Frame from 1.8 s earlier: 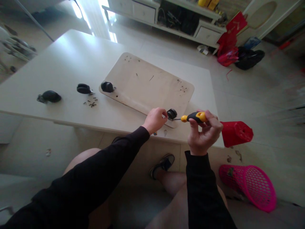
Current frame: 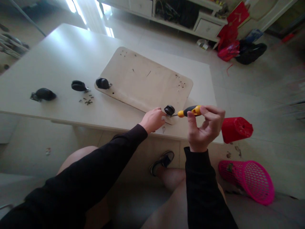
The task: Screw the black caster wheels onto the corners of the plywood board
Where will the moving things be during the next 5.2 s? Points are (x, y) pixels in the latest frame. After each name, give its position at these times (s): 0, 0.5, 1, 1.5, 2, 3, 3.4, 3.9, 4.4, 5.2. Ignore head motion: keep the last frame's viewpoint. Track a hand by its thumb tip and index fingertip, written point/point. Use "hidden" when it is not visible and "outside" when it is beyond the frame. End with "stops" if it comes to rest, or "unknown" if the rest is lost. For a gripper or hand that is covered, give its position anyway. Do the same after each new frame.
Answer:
right hand: (189, 115)/(196, 108) (191, 117)/(196, 108) (189, 117)/(194, 109) (187, 116)/(195, 111) (185, 115)/(194, 112) (187, 116)/(197, 108) (187, 117)/(197, 107) (185, 117)/(197, 106) (179, 116)/(200, 106) (186, 117)/(198, 106)

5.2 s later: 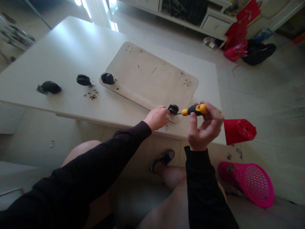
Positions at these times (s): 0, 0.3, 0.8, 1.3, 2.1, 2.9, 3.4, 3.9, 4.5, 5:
yellow and black screwdriver: (192, 111) (194, 111) (194, 111) (208, 112) (224, 112) (139, 87) (142, 73) (149, 76) (150, 78) (150, 79)
right hand: (191, 116)/(206, 105) (196, 115)/(213, 106) (195, 114)/(210, 106) (212, 114)/(231, 108) (234, 113)/(259, 109) (142, 93)/(156, 83) (141, 79)/(155, 79) (148, 76)/(161, 85) (152, 80)/(165, 88) (151, 81)/(164, 88)

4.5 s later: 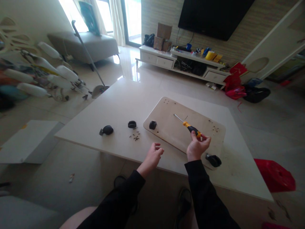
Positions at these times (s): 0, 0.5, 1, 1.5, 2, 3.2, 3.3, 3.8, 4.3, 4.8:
yellow and black screwdriver: (189, 127) (190, 128) (193, 128) (198, 136) (202, 144) (216, 146) (215, 146) (214, 147) (213, 147) (238, 150)
small dark screw: (174, 114) (175, 114) (178, 115) (166, 129) (167, 139) (173, 139) (173, 139) (172, 139) (172, 139) (199, 142)
left hand: (162, 149)/(161, 146) (160, 147)/(159, 145) (160, 147)/(158, 146) (162, 136)/(160, 135) (171, 140)/(169, 141) (179, 143)/(172, 138) (180, 144)/(172, 138) (178, 142)/(171, 137) (178, 142)/(172, 139) (185, 146)/(178, 141)
right hand: (193, 130)/(202, 136) (193, 131)/(202, 136) (197, 131)/(205, 138) (207, 137)/(215, 139) (214, 146)/(222, 145) (232, 148)/(235, 149) (231, 148)/(235, 148) (229, 149)/(234, 149) (230, 149)/(233, 149) (250, 152)/(264, 153)

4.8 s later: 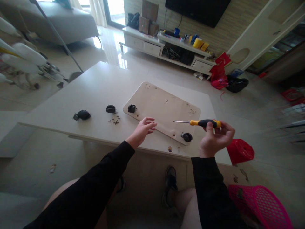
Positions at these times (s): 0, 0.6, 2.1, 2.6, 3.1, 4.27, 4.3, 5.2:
yellow and black screwdriver: (200, 123) (202, 126) (200, 127) (200, 128) (200, 127) (197, 128) stops
small dark screw: (174, 122) (184, 129) (184, 131) stops
left hand: (158, 124)/(154, 121) (162, 126)/(159, 125) stops
right hand: (208, 123)/(219, 124) (205, 126)/(215, 123) (203, 127)/(212, 123) (201, 127)/(212, 122) (201, 127)/(213, 122) (195, 127)/(206, 126) (194, 127)/(205, 126) (199, 127)/(205, 126)

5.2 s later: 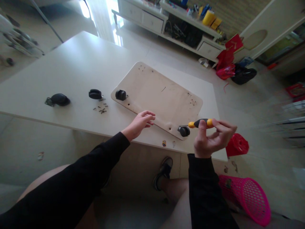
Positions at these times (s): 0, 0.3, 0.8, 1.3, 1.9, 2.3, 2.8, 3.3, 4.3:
right hand: (201, 123)/(209, 121) (206, 124)/(209, 121) (207, 126)/(208, 122) (209, 125)/(210, 120) (206, 124)/(209, 119) (208, 125)/(209, 122) (208, 124)/(210, 121) (206, 123)/(211, 122) (210, 124)/(210, 122)

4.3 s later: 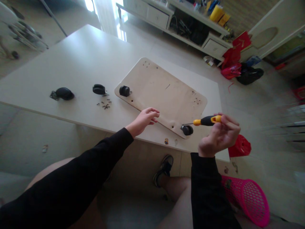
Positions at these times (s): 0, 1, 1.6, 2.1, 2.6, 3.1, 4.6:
yellow and black screwdriver: (204, 121) (203, 121) (203, 122) (202, 121) (206, 120) (208, 117) (201, 114)
left hand: (159, 115)/(159, 114) (159, 115)/(159, 113) (158, 115)/(159, 113) (158, 115)/(158, 113) (158, 114)/(158, 113) (148, 117)/(148, 116) (106, 109)/(107, 108)
right hand: (216, 123)/(217, 121) (215, 124)/(219, 121) (211, 123)/(217, 122) (209, 123)/(216, 120) (208, 124)/(225, 118) (213, 122)/(235, 120) (204, 118)/(223, 117)

